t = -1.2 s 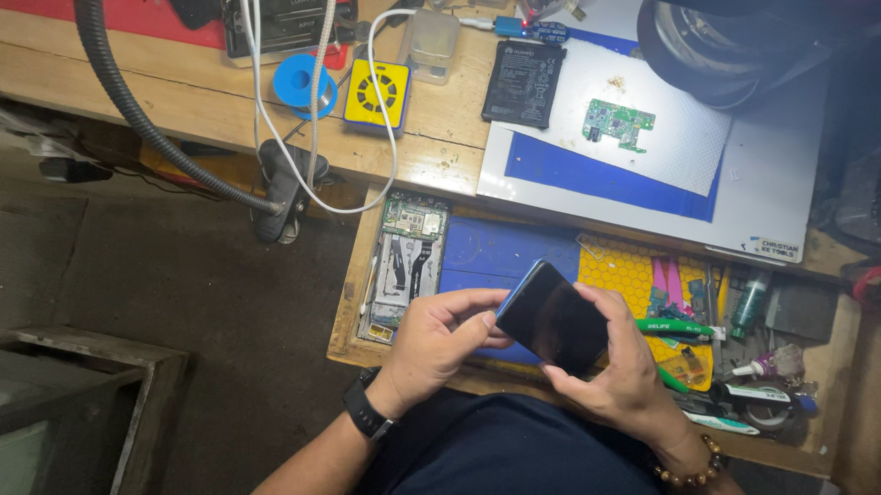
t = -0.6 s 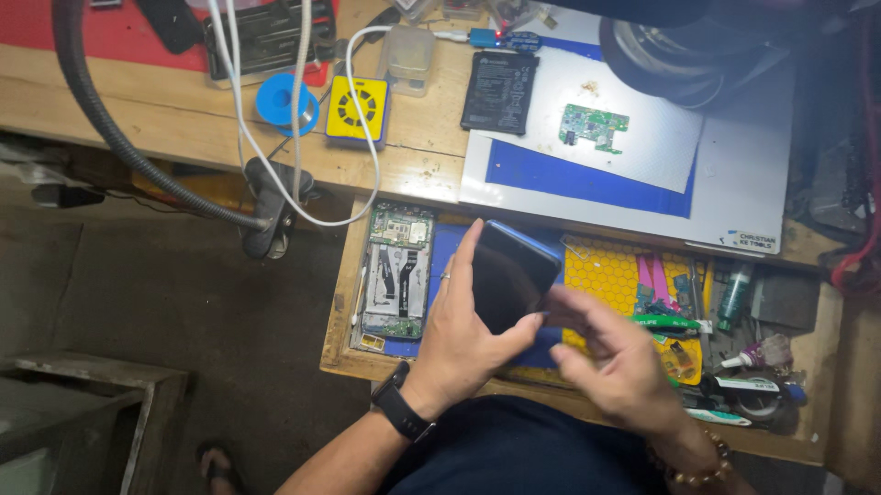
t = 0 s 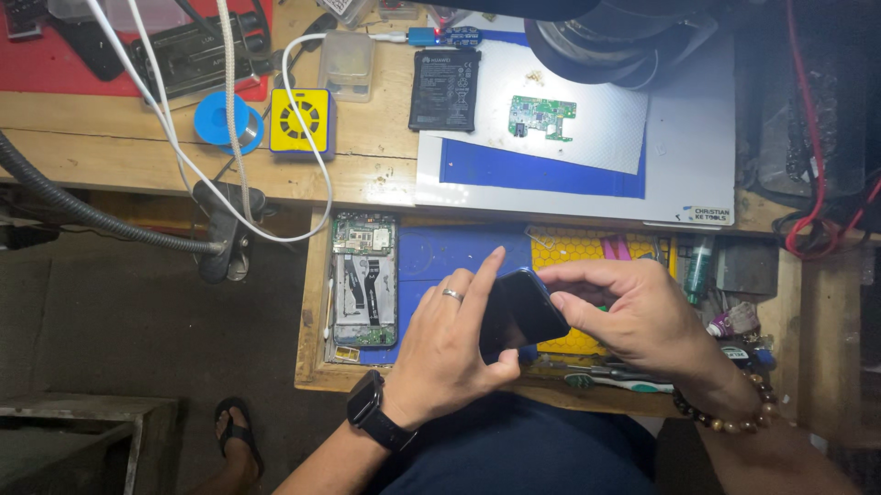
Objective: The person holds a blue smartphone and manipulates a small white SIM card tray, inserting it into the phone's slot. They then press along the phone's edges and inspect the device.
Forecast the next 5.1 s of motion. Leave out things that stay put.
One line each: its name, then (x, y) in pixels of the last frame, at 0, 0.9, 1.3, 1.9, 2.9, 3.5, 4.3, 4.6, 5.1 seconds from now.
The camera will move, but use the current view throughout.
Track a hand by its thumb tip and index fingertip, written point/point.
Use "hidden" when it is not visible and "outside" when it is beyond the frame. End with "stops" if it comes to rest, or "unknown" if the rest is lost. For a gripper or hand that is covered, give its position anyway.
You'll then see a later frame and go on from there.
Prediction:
blue smartphone: (512, 313) (521, 342) (525, 328) (485, 324) (491, 335) (499, 323) (510, 302) stops
left hand: (511, 354)/(495, 246) (512, 376)/(531, 286) (511, 362)/(499, 273) (444, 249)/(436, 260) (458, 254)/(452, 272) (455, 239)/(466, 268) (450, 296)/(465, 255) (465, 305)/(464, 256) (472, 305)/(462, 248)
right hand: (555, 299)/(534, 277) (584, 316)/(564, 302) (598, 311)/(581, 296) (570, 357)/(558, 336) (559, 377)/(539, 346) (508, 307)/(500, 280) (512, 362)/(514, 270) (512, 361)/(519, 270) (505, 361)/(522, 264)

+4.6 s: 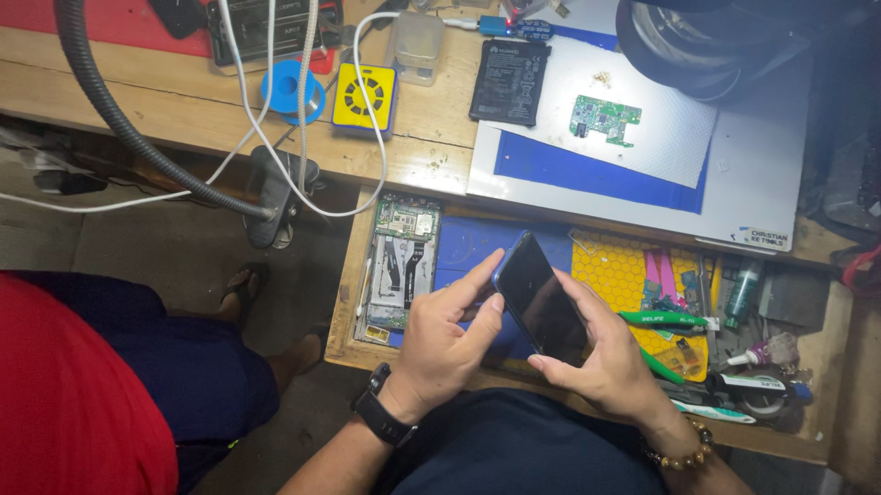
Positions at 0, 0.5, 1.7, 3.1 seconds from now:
blue smartphone: (542, 302) (541, 300) (553, 322) (558, 314)
left hand: (497, 300)/(501, 251) (505, 301)/(501, 243) (492, 323)/(504, 297) (490, 305)/(503, 265)
right hand: (534, 362)/(551, 272) (527, 362)/(556, 267) (539, 375)/(574, 283) (569, 356)/(554, 279)

